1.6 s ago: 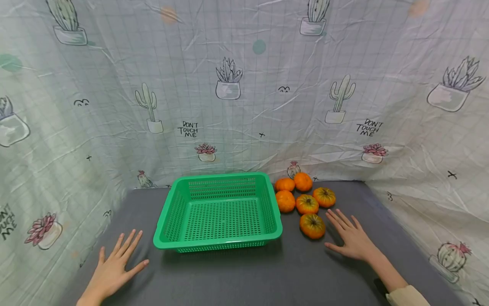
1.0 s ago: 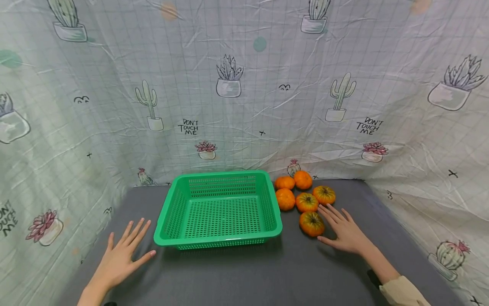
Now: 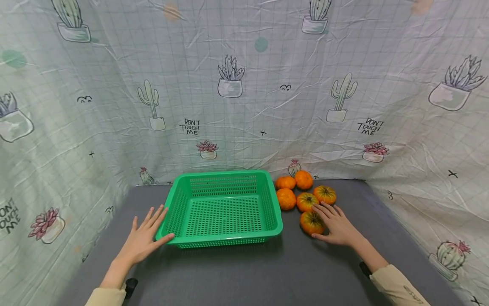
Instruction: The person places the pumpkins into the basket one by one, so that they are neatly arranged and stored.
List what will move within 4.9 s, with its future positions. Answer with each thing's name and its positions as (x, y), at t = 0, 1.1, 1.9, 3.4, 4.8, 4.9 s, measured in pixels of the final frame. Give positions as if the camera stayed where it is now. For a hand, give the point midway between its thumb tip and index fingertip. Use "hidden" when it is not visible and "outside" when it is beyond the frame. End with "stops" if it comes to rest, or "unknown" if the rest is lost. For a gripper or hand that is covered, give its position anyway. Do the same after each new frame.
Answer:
small orange-green pumpkin: (312, 223) (311, 222) (311, 221) (289, 198) (253, 186) (252, 186)
right hand: (311, 222) (309, 225) (306, 222) (283, 199) (249, 188) (247, 188)

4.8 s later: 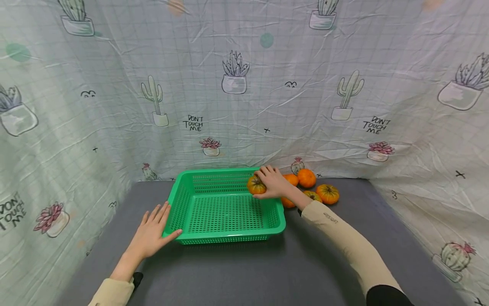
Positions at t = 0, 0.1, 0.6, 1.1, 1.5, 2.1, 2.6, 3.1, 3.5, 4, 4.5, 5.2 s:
small orange-green pumpkin: (257, 184) (255, 184) (254, 187) (254, 190) (254, 192) stops
right hand: (252, 186) (250, 186) (249, 188) (250, 190) (250, 192) (249, 196) (248, 196) (250, 196) (256, 196) (269, 193) (294, 191) (321, 188)

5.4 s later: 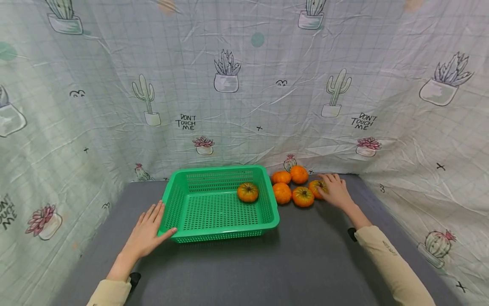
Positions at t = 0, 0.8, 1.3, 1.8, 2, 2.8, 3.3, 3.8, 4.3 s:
small orange-green pumpkin: (318, 190) (318, 189) (318, 189) (318, 189) (318, 189) (323, 190) (316, 187) (297, 190) (275, 193)
right hand: (316, 182) (316, 183) (315, 185) (316, 188) (317, 189) (320, 191) (313, 186) (293, 189) (269, 194)

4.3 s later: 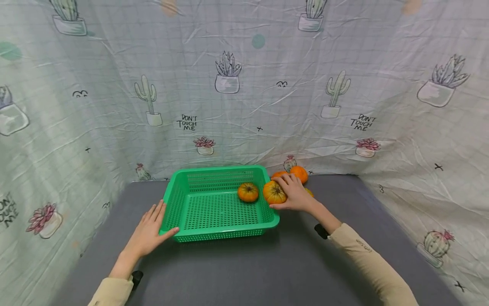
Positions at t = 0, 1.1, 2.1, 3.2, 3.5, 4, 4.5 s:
small orange-green pumpkin: (275, 192) (251, 203) (250, 205) (250, 209) stops
right hand: (269, 193) (246, 205) (245, 206) (246, 210) (245, 211) (248, 205) (274, 197)

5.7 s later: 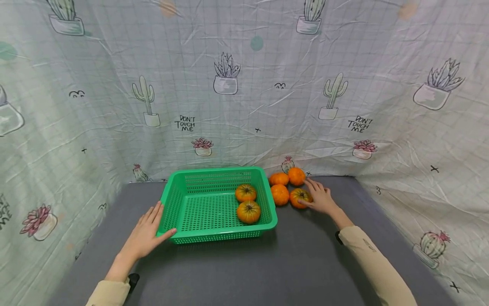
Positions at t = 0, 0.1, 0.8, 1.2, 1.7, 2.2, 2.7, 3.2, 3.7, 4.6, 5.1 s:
small orange-green pumpkin: (300, 198) (300, 198) (300, 197) (300, 197) (300, 198) (302, 198) (296, 195) (289, 192) (274, 190) (245, 177) (231, 174)
right hand: (300, 191) (300, 193) (297, 196) (295, 198) (295, 197) (296, 197) (290, 194) (284, 192) (269, 190) (239, 177) (226, 173)

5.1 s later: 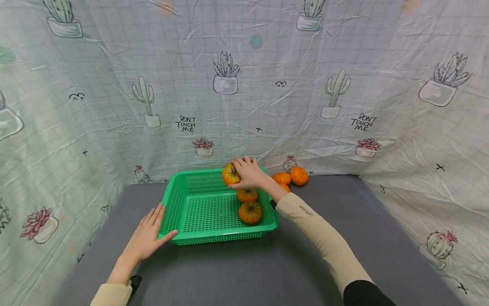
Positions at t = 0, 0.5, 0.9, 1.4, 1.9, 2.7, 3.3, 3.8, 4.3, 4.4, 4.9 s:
small orange-green pumpkin: (231, 175) (226, 172) (225, 177) (228, 183) (225, 190) (224, 196) stops
right hand: (227, 174) (221, 171) (222, 175) (224, 181) (220, 190) (219, 196) (219, 195) (217, 196) (217, 187) (218, 185) (227, 179)

